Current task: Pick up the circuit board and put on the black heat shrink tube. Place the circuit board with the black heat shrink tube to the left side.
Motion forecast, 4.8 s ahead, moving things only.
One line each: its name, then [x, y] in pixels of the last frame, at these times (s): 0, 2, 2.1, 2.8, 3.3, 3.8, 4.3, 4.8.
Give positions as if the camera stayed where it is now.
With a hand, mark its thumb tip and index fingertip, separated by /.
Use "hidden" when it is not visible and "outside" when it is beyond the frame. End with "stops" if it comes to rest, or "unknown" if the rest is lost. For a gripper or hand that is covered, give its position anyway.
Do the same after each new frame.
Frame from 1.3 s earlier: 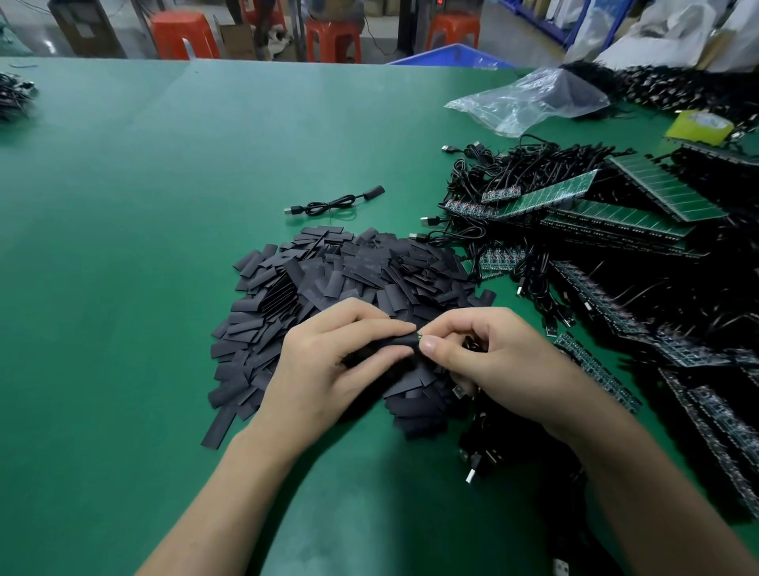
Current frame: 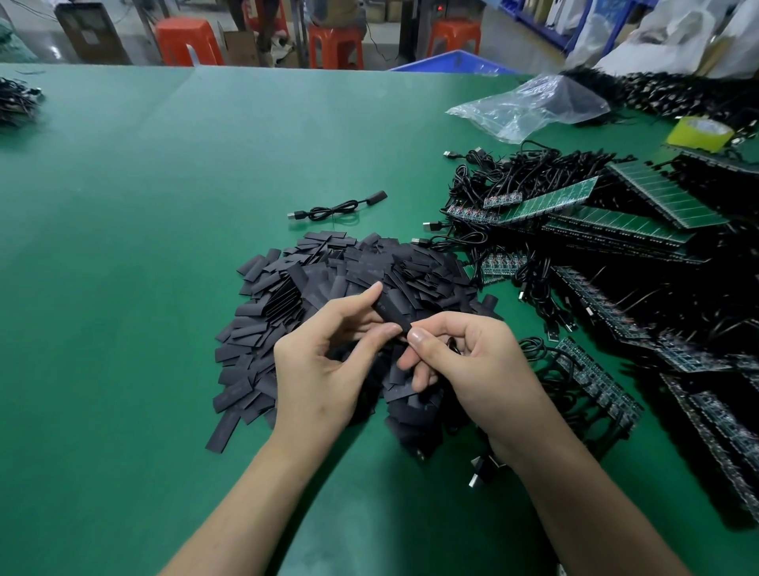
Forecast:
small circuit board with USB cable: [407, 330] [335, 217] [317, 218] [328, 221] stops
black heat shrink tube: [393, 311] hidden hidden [347, 189] stops
circuit board strip with cables: [599, 382] hidden hidden [576, 373] [590, 355] [610, 335] [588, 342] [549, 338]
small circuit board with USB cable: hidden hidden hidden hidden hidden [564, 300] [526, 302] [496, 312]
right hand: [412, 333]/[403, 345] [354, 189]/[358, 194] [346, 187]/[354, 189] [543, 335]/[536, 318] [568, 338]/[545, 309] [574, 298]/[576, 227] [526, 309]/[521, 222] [507, 315]/[509, 324]

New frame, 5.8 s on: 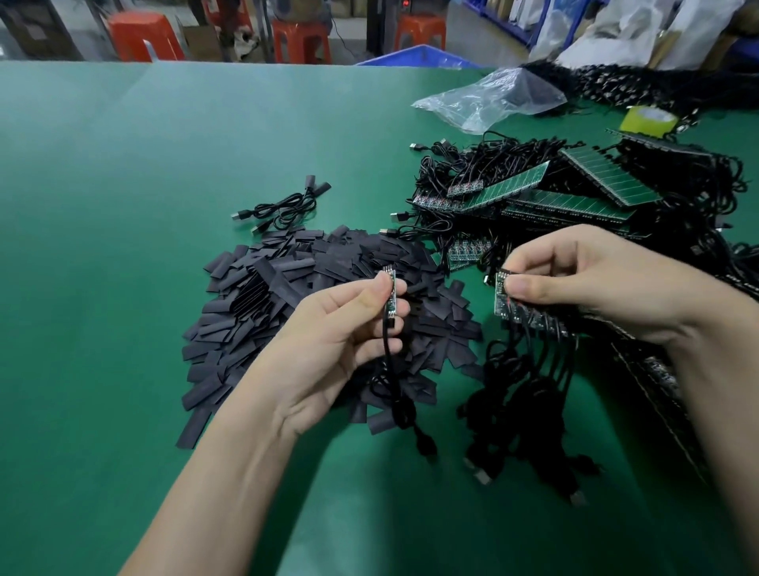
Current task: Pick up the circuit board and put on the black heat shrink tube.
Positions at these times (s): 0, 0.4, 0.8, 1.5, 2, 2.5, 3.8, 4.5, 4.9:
circuit board strip with cables: [534, 314] [499, 320] [505, 319] stops
small circuit board with USB cable: [390, 303] [402, 307] [394, 297] [368, 278] [363, 273] [371, 276] [375, 310] [378, 326] [382, 336]
black heat shrink tube: hidden hidden hidden hidden hidden [326, 291] [350, 311] [358, 326] [364, 336]
left hand: [391, 281]/[413, 291] [408, 289]/[414, 302] [386, 275]/[385, 287] [338, 284]/[318, 276] [324, 295]/[319, 263] [339, 296]/[344, 270] [345, 318]/[346, 289] [352, 325]/[359, 305] [363, 337]/[368, 320]
right hand: [500, 293]/[503, 305] [470, 298]/[473, 282] [395, 309]/[376, 322] [375, 285]/[360, 310] [377, 271]/[377, 307] [381, 274]/[385, 307] [382, 308]/[395, 340] [388, 322]/[405, 355] [379, 327]/[390, 360]

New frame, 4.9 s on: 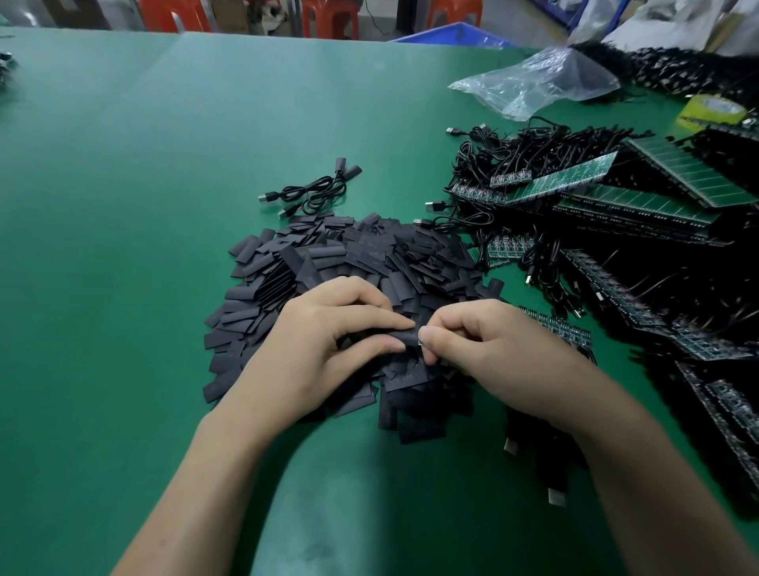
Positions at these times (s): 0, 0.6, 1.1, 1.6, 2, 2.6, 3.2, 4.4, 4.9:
small circuit board with USB cable: [421, 341] [428, 337] [426, 338] [419, 338] [415, 317] [413, 319] [401, 313] [396, 314] [410, 320]
black heat shrink tube: [401, 338] [405, 337] [406, 339] [401, 334] [398, 297] [400, 301] [386, 293] [381, 299] [386, 318]
left hand: [401, 340]/[406, 321] [403, 338]/[406, 319] [406, 339]/[409, 321] [398, 334]/[403, 315] [397, 308]/[377, 271] [396, 307]/[388, 276] [367, 278]/[378, 269] [372, 290]/[360, 280] [399, 325]/[400, 296]
right hand: [418, 331]/[429, 368] [430, 338]/[430, 358] [425, 338]/[418, 346] [426, 337]/[421, 351] [424, 320]/[412, 335] [418, 325]/[409, 338] [407, 321]/[399, 329] [403, 319]/[397, 334] [413, 317]/[408, 335]

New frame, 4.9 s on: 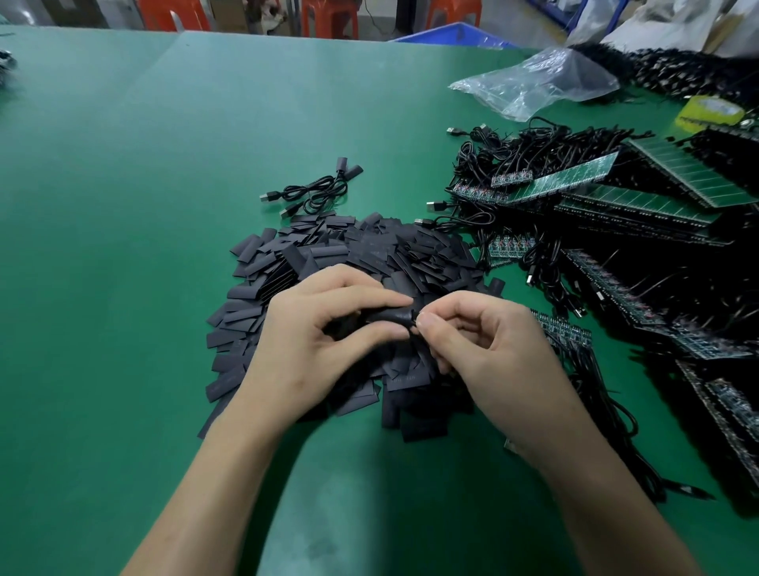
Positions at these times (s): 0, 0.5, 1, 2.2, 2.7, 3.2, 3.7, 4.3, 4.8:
black heat shrink tube: [390, 316] [393, 321] [393, 321] [397, 323] [396, 320] [396, 303] [399, 299] [402, 296] [398, 325]
left hand: [403, 324]/[404, 294] [402, 326]/[399, 300] [400, 326]/[396, 301] [410, 327]/[410, 309] [416, 327]/[418, 302] [390, 296]/[372, 286] [383, 293]/[377, 287] [392, 295]/[378, 269] [412, 329]/[409, 305]
right hand: [417, 316]/[413, 334] [419, 323]/[416, 328] [425, 323]/[416, 326] [425, 324]/[420, 329] [423, 322]/[416, 323] [416, 317]/[404, 325] [417, 315]/[406, 316] [423, 315]/[413, 319] [424, 326]/[421, 342]

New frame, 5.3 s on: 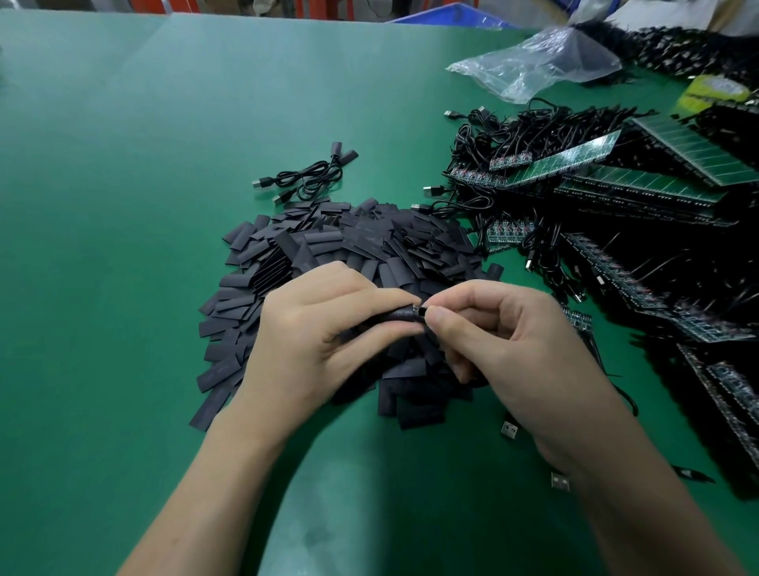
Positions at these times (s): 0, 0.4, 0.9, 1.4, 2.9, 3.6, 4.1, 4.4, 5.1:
small circuit board with USB cable: [421, 312] [431, 302] [433, 304] [436, 310] [423, 309] [423, 295] [420, 296] [416, 305] [405, 349]
black heat shrink tube: [398, 314] [405, 303] [408, 306] [412, 312] [396, 307] [403, 269] [402, 279] [405, 290] [407, 331]
left hand: [411, 314]/[405, 293] [410, 310]/[407, 286] [411, 313]/[406, 283] [407, 312]/[403, 287] [409, 313]/[412, 290] [391, 279]/[382, 253] [386, 274]/[370, 273] [395, 284]/[378, 281] [411, 320]/[400, 310]
right hand: [428, 312]/[420, 324] [438, 303]/[433, 312] [437, 306]/[439, 333] [442, 308]/[439, 340] [432, 315]/[405, 324] [427, 302]/[412, 292] [423, 302]/[408, 304] [420, 304]/[421, 316] [412, 347]/[421, 362]

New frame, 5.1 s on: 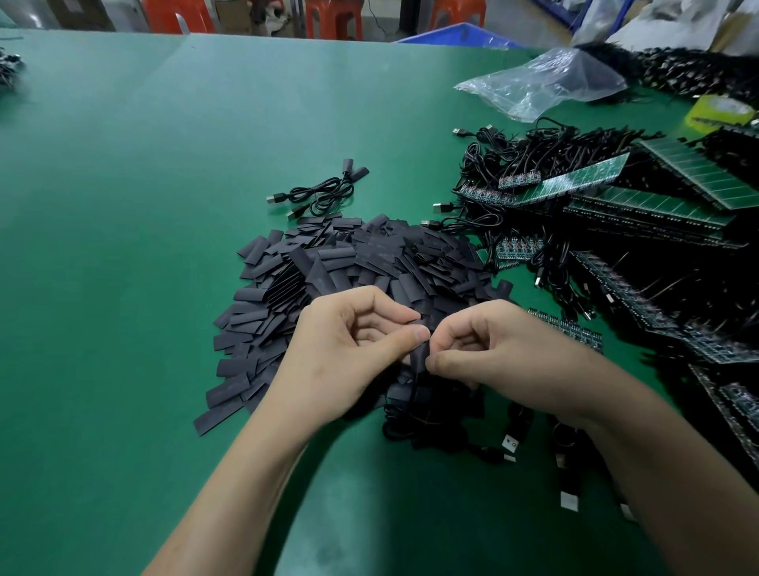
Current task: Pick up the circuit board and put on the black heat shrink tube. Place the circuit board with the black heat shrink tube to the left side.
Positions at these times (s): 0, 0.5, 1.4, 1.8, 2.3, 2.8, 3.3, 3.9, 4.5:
circuit board strip with cables: [567, 330] [567, 330] [567, 330] [567, 330] [567, 330] [567, 330] [567, 330] [567, 330] [586, 326]
small circuit board with USB cable: [419, 366] [411, 362] [413, 356] [405, 331] [408, 318] [418, 312] [374, 194] [317, 110] [338, 189]
black heat shrink tube: [420, 348] [407, 339] [407, 339] [398, 307] [402, 303] [406, 300] [355, 142] [318, 41] [393, 174]
left hand: [424, 337]/[414, 327] [410, 325]/[397, 324] [407, 323]/[396, 325] [388, 290]/[385, 286] [391, 288]/[387, 278] [393, 299]/[383, 281] [350, 151]/[344, 135] [307, 52]/[322, 42] [487, 211]/[486, 217]
right hand: [425, 364]/[435, 379] [416, 347]/[422, 349] [431, 334]/[430, 329] [421, 330]/[414, 343] [408, 325]/[389, 353] [415, 313]/[399, 350] [422, 312]/[412, 274] [480, 352]/[476, 316] [589, 308]/[584, 307]

